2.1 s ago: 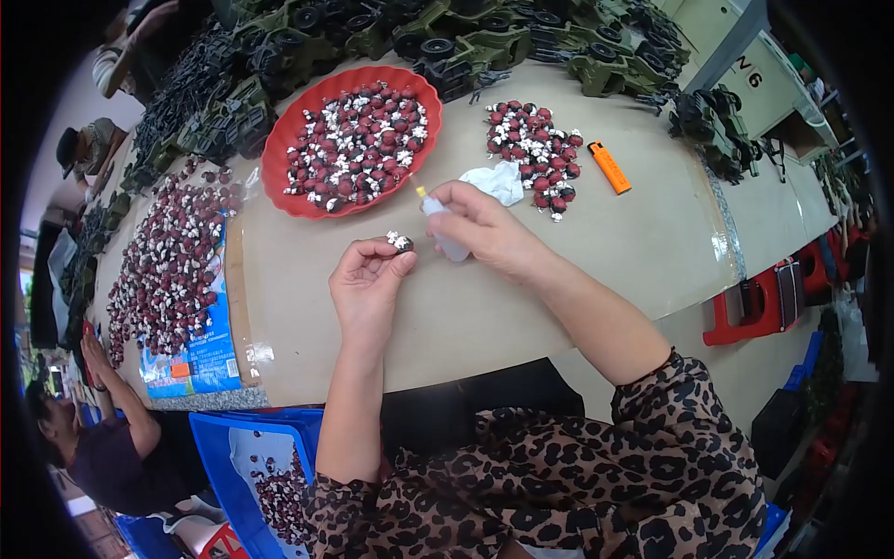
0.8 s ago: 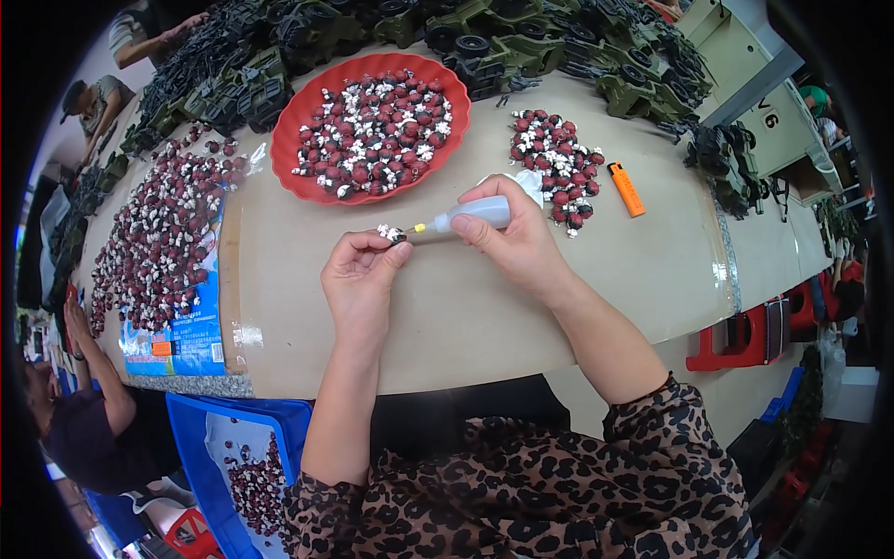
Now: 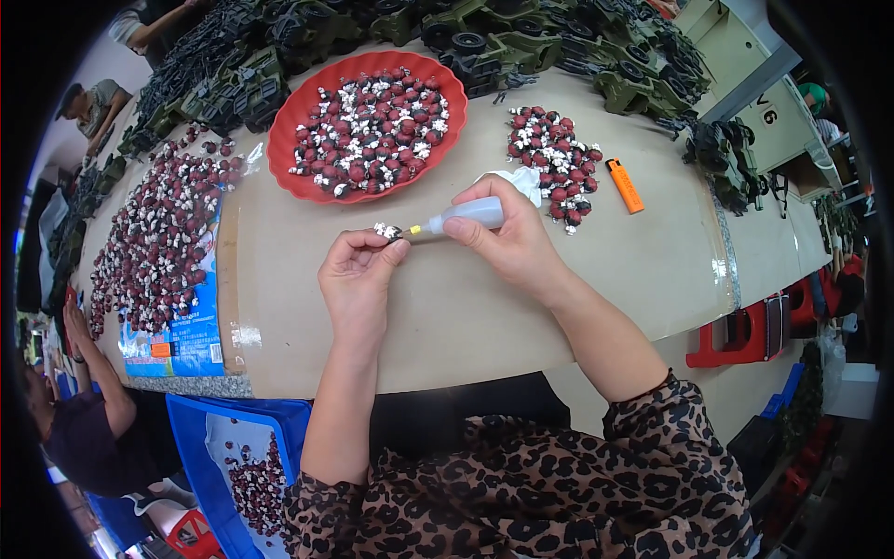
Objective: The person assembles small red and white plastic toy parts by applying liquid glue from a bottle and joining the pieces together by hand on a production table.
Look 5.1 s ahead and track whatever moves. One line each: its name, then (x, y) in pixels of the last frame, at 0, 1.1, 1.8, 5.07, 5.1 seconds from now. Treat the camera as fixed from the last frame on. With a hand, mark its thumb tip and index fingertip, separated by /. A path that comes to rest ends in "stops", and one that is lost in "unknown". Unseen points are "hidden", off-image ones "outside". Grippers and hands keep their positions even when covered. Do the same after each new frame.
small red, black and white toy figure: hidden (392, 231) (426, 243) stops
right hand: (450, 227)/(464, 211) (456, 222)/(467, 208) (459, 218)/(448, 209) (436, 241)/(441, 244) (437, 242)/(441, 245)

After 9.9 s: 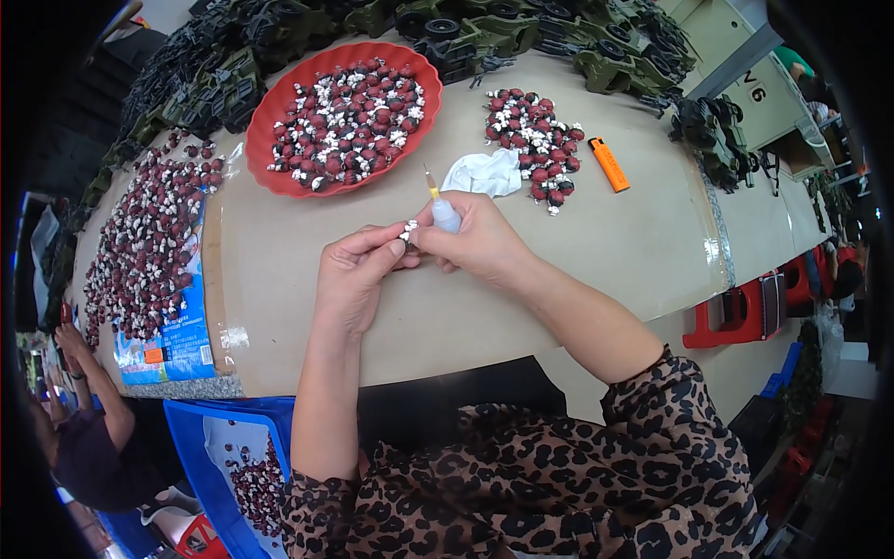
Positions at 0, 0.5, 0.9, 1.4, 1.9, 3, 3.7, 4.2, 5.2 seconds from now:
translucent glue bottle with yellow nozzle: (446, 217) (442, 218) (451, 213) (451, 213) (446, 226) (459, 199) (465, 205) (449, 211) (444, 218)
small red, black and white toy figure: hidden hidden hidden hidden hidden hidden (217, 185) (388, 228) (388, 232)
left hand: (401, 247)/(409, 227) (397, 245)/(406, 226) (395, 241)/(401, 224) (393, 243)/(402, 220) (401, 251)/(405, 219) (251, 201)/(246, 186) (227, 187)/(218, 182) (388, 246)/(379, 216) (393, 248)/(381, 224)
right hand: (414, 235)/(421, 233) (412, 233)/(420, 231) (416, 226)/(417, 230) (416, 228)/(415, 227) (416, 245)/(407, 235) (431, 213)/(431, 205) (431, 224)/(431, 218) (412, 224)/(407, 221) (408, 237)/(407, 232)

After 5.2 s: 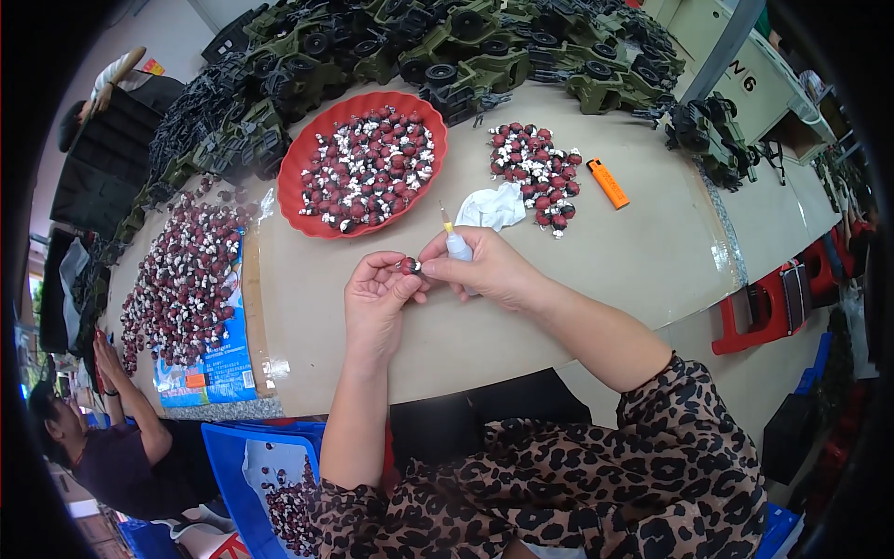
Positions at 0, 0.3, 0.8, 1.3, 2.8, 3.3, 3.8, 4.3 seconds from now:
small red, black and white toy figure: (411, 266) (419, 264) (417, 267) (420, 266) (431, 268) (429, 268) stops
left hand: (416, 280)/(404, 258) (419, 279)/(404, 254) (425, 286)/(404, 248) (424, 283)/(399, 242) (434, 290)/(426, 270) stops

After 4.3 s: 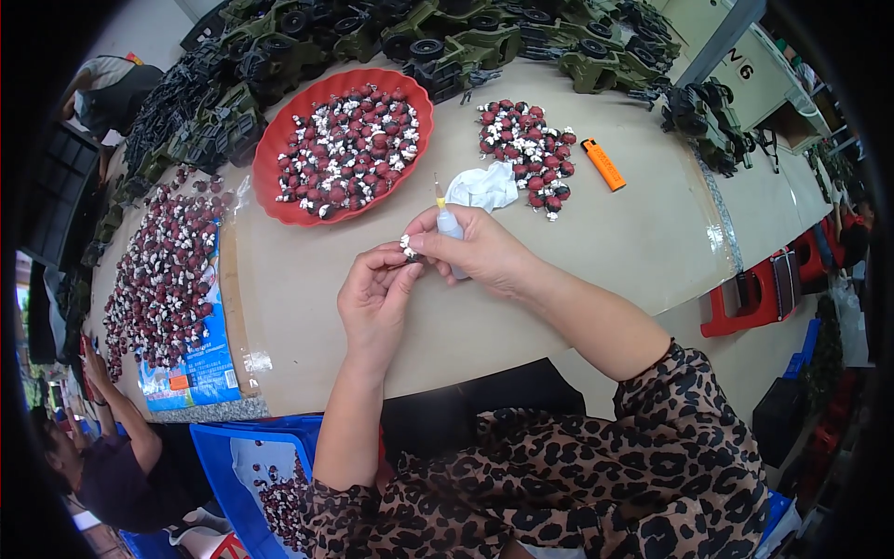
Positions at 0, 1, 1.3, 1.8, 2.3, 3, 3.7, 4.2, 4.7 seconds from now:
translucent glue bottle with yellow nozzle: (451, 229) (449, 204) (449, 203) (446, 214) (443, 219) (443, 222) (446, 219) (456, 202) (440, 228)
small red, black and white toy figure: (411, 249) (384, 244) (375, 246) (372, 248) (373, 248) (373, 248) (379, 245) (378, 245) (400, 253)
left hand: (418, 271)/(405, 258) (394, 262)/(381, 252) (386, 261)/(374, 257) (385, 262)/(371, 258) (387, 262)/(373, 258) (386, 260)/(365, 259) (391, 259)/(368, 238) (391, 258)/(370, 236) (404, 267)/(396, 241)
right hand: (418, 240)/(413, 242) (443, 208)/(437, 196) (443, 208)/(445, 193) (434, 227)/(441, 206) (430, 229)/(440, 213) (429, 234)/(442, 216) (433, 230)/(445, 215) (442, 215)/(450, 200) (438, 220)/(429, 213)

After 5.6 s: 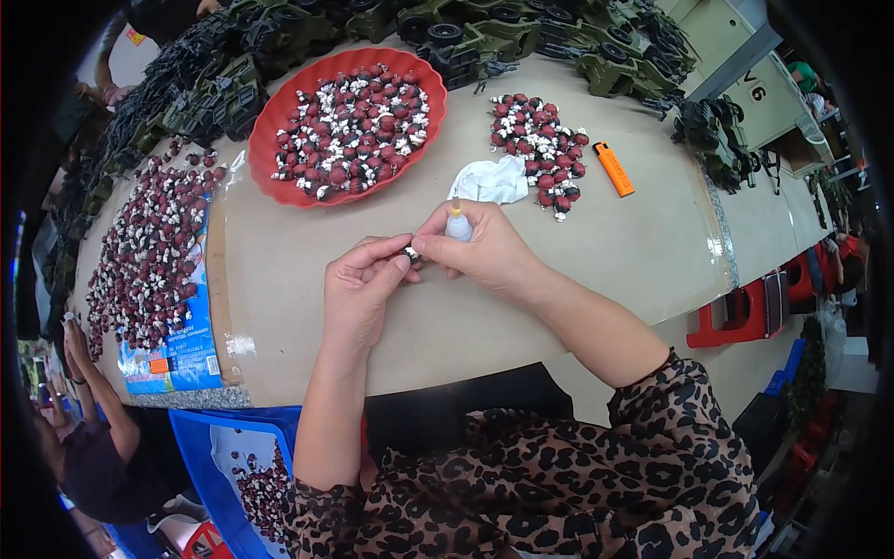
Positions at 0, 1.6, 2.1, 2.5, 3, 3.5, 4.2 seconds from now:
translucent glue bottle with yellow nozzle: (458, 228) (457, 228) (458, 228) (457, 230) (458, 226) (437, 235) (437, 239)

